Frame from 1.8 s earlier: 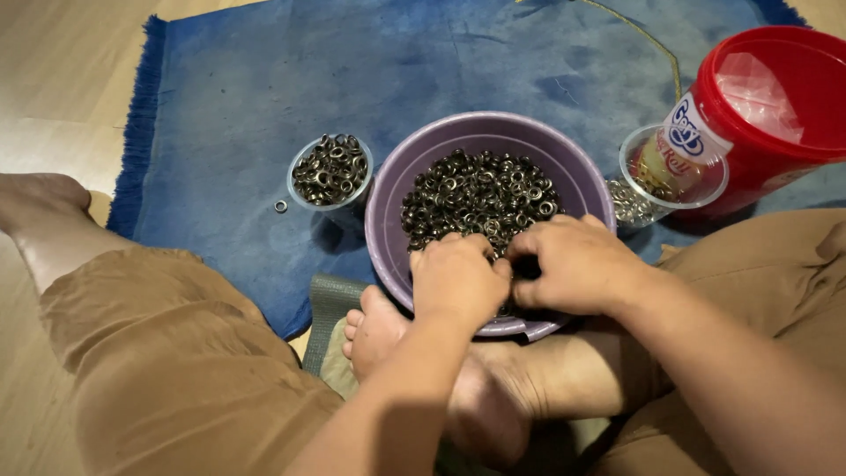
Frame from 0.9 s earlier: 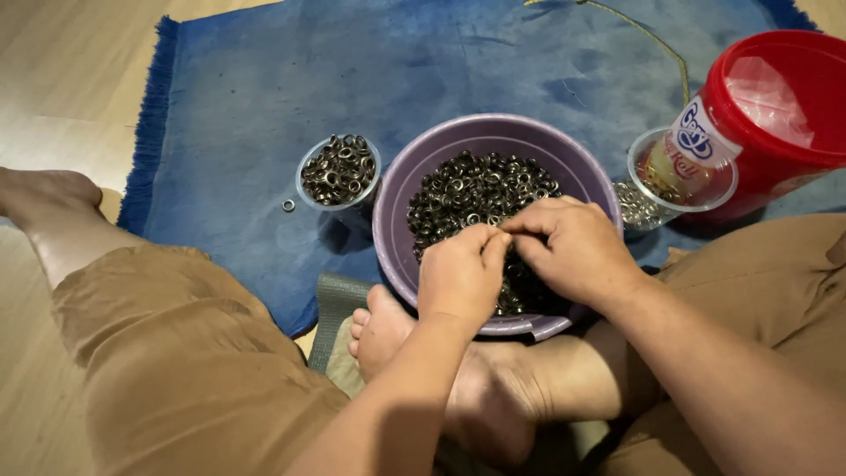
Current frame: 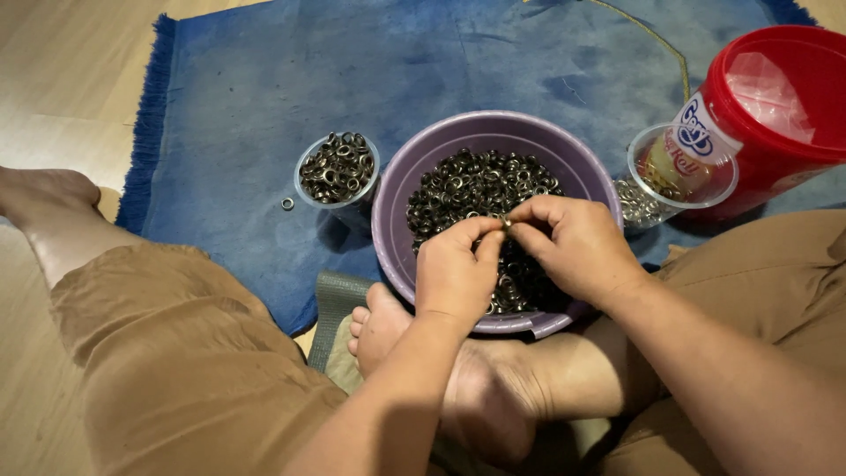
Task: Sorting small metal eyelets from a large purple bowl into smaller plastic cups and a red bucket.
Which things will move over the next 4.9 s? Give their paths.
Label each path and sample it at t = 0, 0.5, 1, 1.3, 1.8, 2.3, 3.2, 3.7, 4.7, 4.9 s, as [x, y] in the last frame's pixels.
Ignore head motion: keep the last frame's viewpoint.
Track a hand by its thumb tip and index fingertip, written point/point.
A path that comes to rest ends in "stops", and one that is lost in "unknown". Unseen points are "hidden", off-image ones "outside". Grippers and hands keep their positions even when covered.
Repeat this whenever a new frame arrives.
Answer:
small metal eyelet: hidden hidden hidden hidden hidden hidden hidden hidden [496, 239] [488, 218]
left hand: [499, 235]/[503, 227] [468, 240]/[442, 223] [483, 248]/[472, 251] [483, 228]/[480, 220] [491, 220]/[492, 215] [492, 239]/[491, 218] [494, 251]/[484, 235] [501, 256]/[496, 251] [487, 239]/[484, 242] [484, 220]/[483, 227]
right hand: [515, 228]/[506, 219] [497, 296]/[495, 300] [511, 270]/[500, 241] [495, 246]/[495, 230] [508, 217]/[492, 202] [505, 229]/[500, 220] [674, 136]/[691, 113] [520, 223]/[512, 206] [502, 244]/[496, 238] [495, 227]/[494, 219]

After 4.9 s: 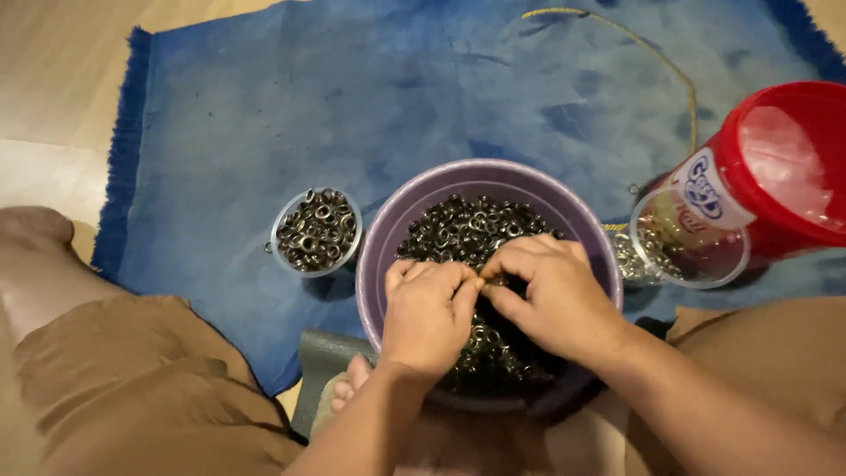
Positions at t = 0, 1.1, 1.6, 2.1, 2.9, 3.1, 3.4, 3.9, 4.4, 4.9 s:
small metal eyelet: hidden hidden hidden hidden hidden [481, 282] [477, 274] [503, 257] hidden hidden
left hand: [477, 282]/[476, 286] [559, 258]/[562, 244] [479, 268]/[471, 233] [486, 294]/[478, 291] [472, 298]/[469, 293] [481, 293]/[476, 294] [466, 269]/[469, 265] [484, 286]/[479, 281] [458, 269]/[436, 235] [464, 278]/[459, 275]
right hand: [489, 293]/[488, 283] [680, 214]/[680, 233] [513, 265]/[504, 248] [490, 279]/[500, 283] [494, 298]/[496, 290] [482, 282]/[489, 281] [488, 278]/[481, 277] [515, 257]/[502, 250] [658, 203]/[648, 190] [477, 275]/[471, 271]

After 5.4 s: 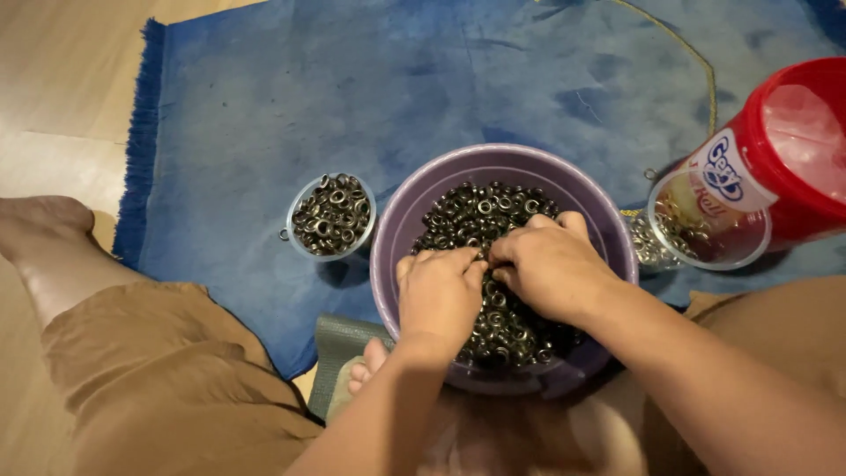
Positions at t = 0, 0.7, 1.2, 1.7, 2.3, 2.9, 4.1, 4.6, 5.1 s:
small metal eyelet: hidden hidden [494, 272] [535, 233] hidden hidden hidden hidden hidden
left hand: [481, 265]/[477, 257] [493, 284]/[486, 278] [493, 280]/[490, 276] [485, 282]/[455, 246] [429, 231]/[421, 223] [478, 254]/[479, 262] [438, 260]/[439, 257] [517, 263]/[518, 260] [511, 271]/[440, 255]
right hand: [499, 276]/[496, 272] [517, 285]/[514, 257] [504, 271]/[494, 274] [540, 232]/[537, 234] [683, 190]/[675, 172] [561, 246]/[546, 241] [530, 284]/[525, 275] [531, 273]/[515, 252] [633, 201]/[616, 188]

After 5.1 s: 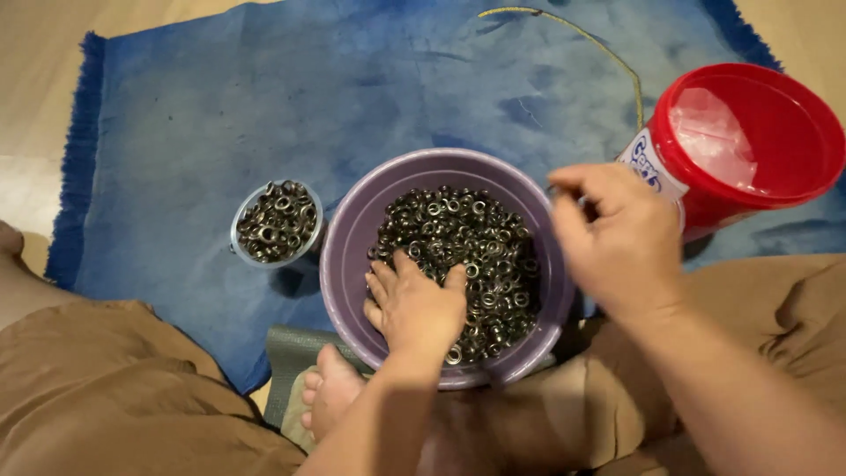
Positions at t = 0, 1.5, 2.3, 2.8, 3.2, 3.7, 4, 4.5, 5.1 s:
left hand: [464, 268]/[397, 257] [393, 268]/[382, 261] [392, 261]/[388, 267] [474, 278]/[473, 282] [415, 270]/[419, 269] [394, 257]/[390, 264] [393, 255]/[390, 264] [394, 254]/[396, 266] [391, 263]/[394, 274]
right hand: [565, 194]/[549, 182] [541, 216]/[531, 211] [486, 291]/[485, 289] [486, 267]/[471, 261] [488, 281]/[480, 276] [484, 284]/[478, 279] stops

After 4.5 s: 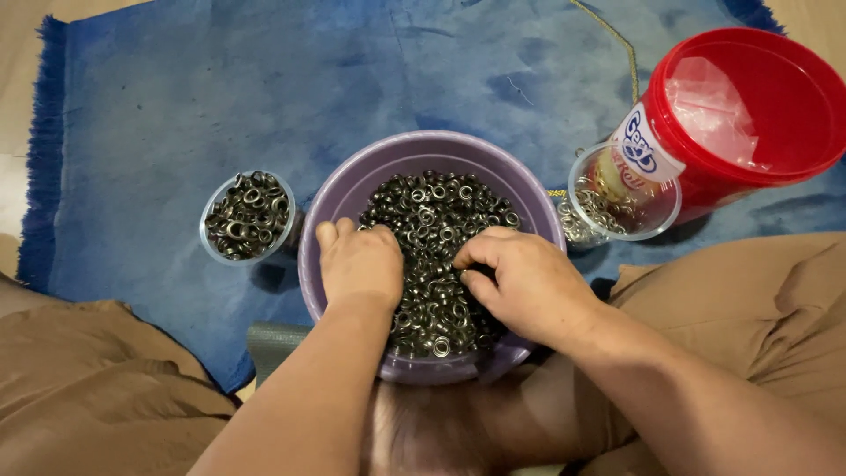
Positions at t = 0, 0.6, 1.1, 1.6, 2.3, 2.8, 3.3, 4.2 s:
left hand: [376, 245]/[380, 256] [373, 254]/[378, 265] [451, 263]/[457, 256] [461, 262]/[453, 234] [405, 271]/[420, 276] [392, 272]/[401, 263] [401, 254]/[399, 259] [447, 260]/[453, 253]
right hand: [464, 274]/[460, 269] [466, 275]/[461, 271] [470, 254]/[456, 214] [468, 244]/[459, 241] [609, 149]/[603, 134] [605, 162]/[610, 157] [574, 166]/[564, 158] [470, 269]/[455, 252]

